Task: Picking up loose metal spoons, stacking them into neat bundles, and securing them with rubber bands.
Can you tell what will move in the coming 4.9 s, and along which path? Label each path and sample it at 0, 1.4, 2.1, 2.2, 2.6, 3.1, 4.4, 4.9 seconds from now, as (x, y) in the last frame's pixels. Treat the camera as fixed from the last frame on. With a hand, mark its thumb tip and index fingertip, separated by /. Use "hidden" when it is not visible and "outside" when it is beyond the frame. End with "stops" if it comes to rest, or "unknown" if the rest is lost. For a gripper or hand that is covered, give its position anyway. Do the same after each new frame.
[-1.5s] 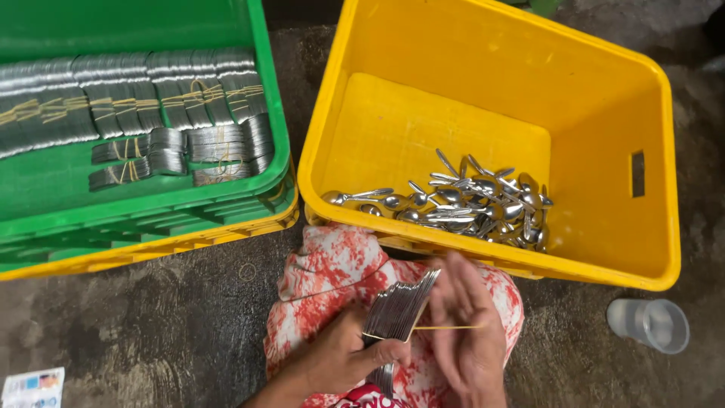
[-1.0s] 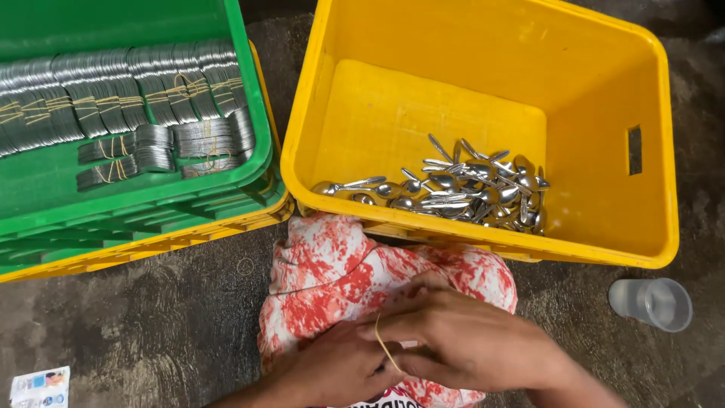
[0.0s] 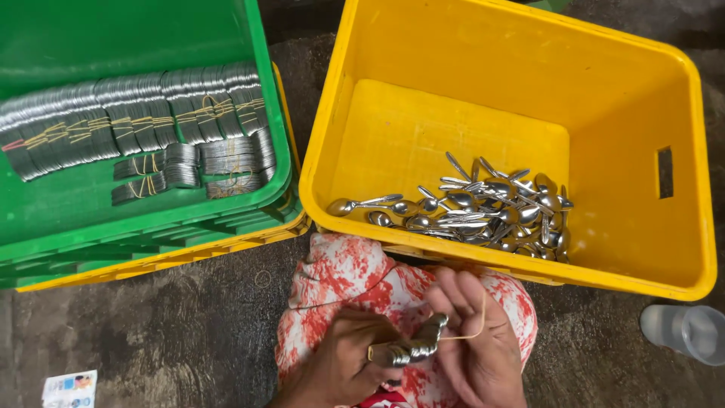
stacked bundle of metal spoons: (412, 346) (221, 234) (102, 158) (97, 181) (128, 224) (148, 236) hidden (188, 212)
yellow rubber band: (464, 332) (257, 222) (99, 144) (91, 166) hidden hidden hidden hidden
left hand: (402, 369)/(393, 365) (180, 276)/(187, 215) (115, 157)/(125, 170) (110, 176)/(112, 198) (131, 219)/(125, 229) (142, 235)/(137, 233) unknown
right hand: (474, 328)/(463, 281) (291, 218)/(269, 191) (263, 68)/(227, 10) (309, 93)/(282, 43) (474, 211)/(460, 177) (498, 213)/(512, 208) (552, 180)/(553, 155) (530, 191)/(538, 166)

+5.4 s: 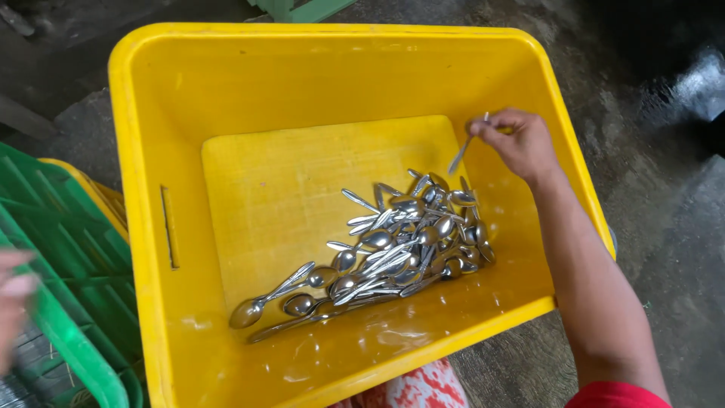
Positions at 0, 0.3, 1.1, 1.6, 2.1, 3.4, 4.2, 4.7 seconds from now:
handful of loose metal spoons: (469, 142) (457, 143) (428, 151) (381, 195) (401, 171) (392, 190) (348, 228) (344, 213)
left hand: (27, 285)/(29, 255) (228, 192)/(209, 165) (226, 199)/(213, 189) (229, 199)/(218, 194) (228, 199)/(226, 194) (232, 198)/(231, 195) (229, 201)/(228, 204) (231, 198)/(228, 207)
right hand: (475, 132)/(473, 128) (457, 154)/(453, 129) (425, 156)/(415, 151) (398, 212)/(373, 189) (407, 178)/(391, 173) (390, 205)/(387, 201) (354, 239)/(345, 236) (362, 218)/(321, 213)

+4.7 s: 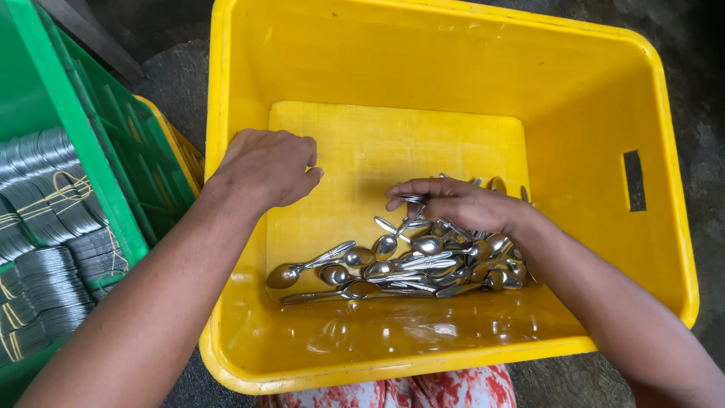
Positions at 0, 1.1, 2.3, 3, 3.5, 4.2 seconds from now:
handful of loose metal spoons: (415, 204) (404, 225) (375, 250) (393, 218) (312, 234) hidden
left hand: (309, 165)/(303, 174) (302, 168)/(298, 177) (303, 172)/(294, 184) (307, 176)/(292, 186) (310, 176)/(303, 173) (307, 181)/(292, 184)
right hand: (432, 214)/(390, 199) (406, 241)/(383, 222) (370, 265)/(373, 260) (386, 168)/(388, 164) (292, 237)/(289, 232) (328, 212)/(329, 210)

